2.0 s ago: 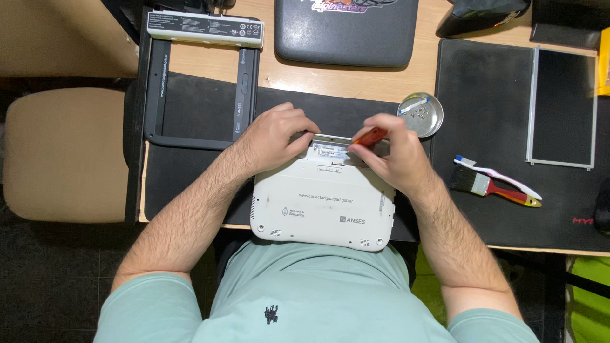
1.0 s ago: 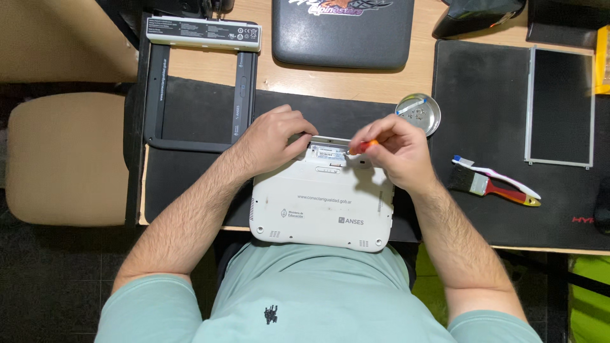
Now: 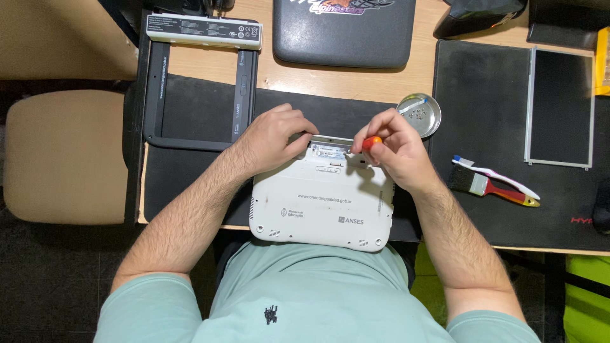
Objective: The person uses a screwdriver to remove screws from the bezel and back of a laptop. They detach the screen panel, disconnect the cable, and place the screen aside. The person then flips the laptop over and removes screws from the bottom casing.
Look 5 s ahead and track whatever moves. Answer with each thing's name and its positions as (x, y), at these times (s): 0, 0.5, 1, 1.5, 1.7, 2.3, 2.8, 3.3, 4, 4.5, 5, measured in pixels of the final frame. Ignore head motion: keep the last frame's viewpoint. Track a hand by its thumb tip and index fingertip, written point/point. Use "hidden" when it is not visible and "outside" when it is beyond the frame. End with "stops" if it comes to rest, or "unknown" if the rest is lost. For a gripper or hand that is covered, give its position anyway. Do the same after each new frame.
red and orange screwdriver: (368, 145) (363, 145) (366, 143) (362, 143) (365, 142) (399, 126) (462, 92) (388, 117) (290, 125) (289, 126) (281, 135)
left hand: (309, 133)/(314, 132) (310, 134)/(315, 133) (310, 134)/(314, 132) (310, 134)/(315, 133) (310, 133)/(315, 133) (309, 134)/(314, 133) (282, 117)/(289, 117) (280, 124)/(284, 126) (277, 126)/(278, 129) (277, 126)/(276, 130) (277, 125)/(270, 131)
right hand: (370, 145)/(368, 130) (378, 136)/(358, 140) (380, 136)/(358, 127) (370, 138)/(351, 136) (359, 151)/(357, 131) (428, 111)/(410, 104) (447, 90)/(460, 96) (369, 126)/(390, 97) (286, 135)/(285, 120) (285, 134)/(285, 120) (275, 140)/(269, 119)

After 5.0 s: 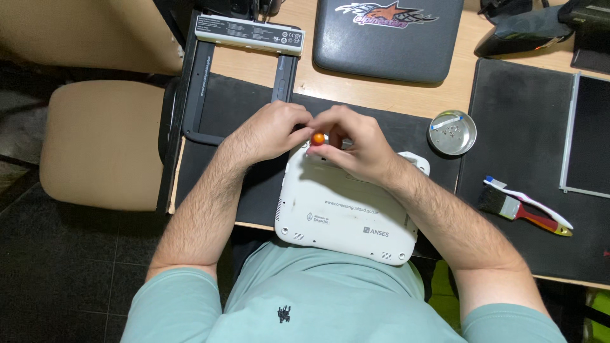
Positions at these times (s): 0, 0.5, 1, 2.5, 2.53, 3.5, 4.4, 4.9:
red and orange screwdriver: (317, 140) (317, 137) (320, 136) (318, 138) (318, 137) (325, 127) stops
right hand: (311, 145)/(307, 124) (320, 129)/(307, 125) (312, 143)/(309, 126) (320, 129)/(307, 139) (321, 130)/(306, 135) (318, 131)/(311, 124) (319, 130)/(307, 130) (324, 124)/(308, 124)

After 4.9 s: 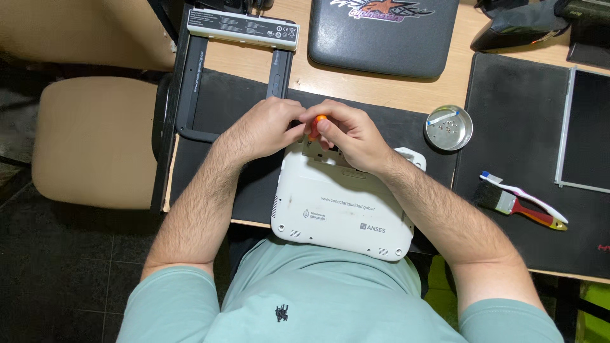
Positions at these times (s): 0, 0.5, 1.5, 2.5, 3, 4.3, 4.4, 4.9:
red and orange screwdriver: (316, 127) (321, 128) (317, 127) (317, 123) (319, 126) (328, 119) (327, 120) (313, 131)
right hand: (319, 120)/(303, 121) (318, 127)/(310, 117) (312, 133)/(303, 114) (316, 126)/(299, 117) (313, 130)/(308, 119) (322, 119)/(312, 126) (320, 120)/(310, 126) (312, 134)/(309, 120)

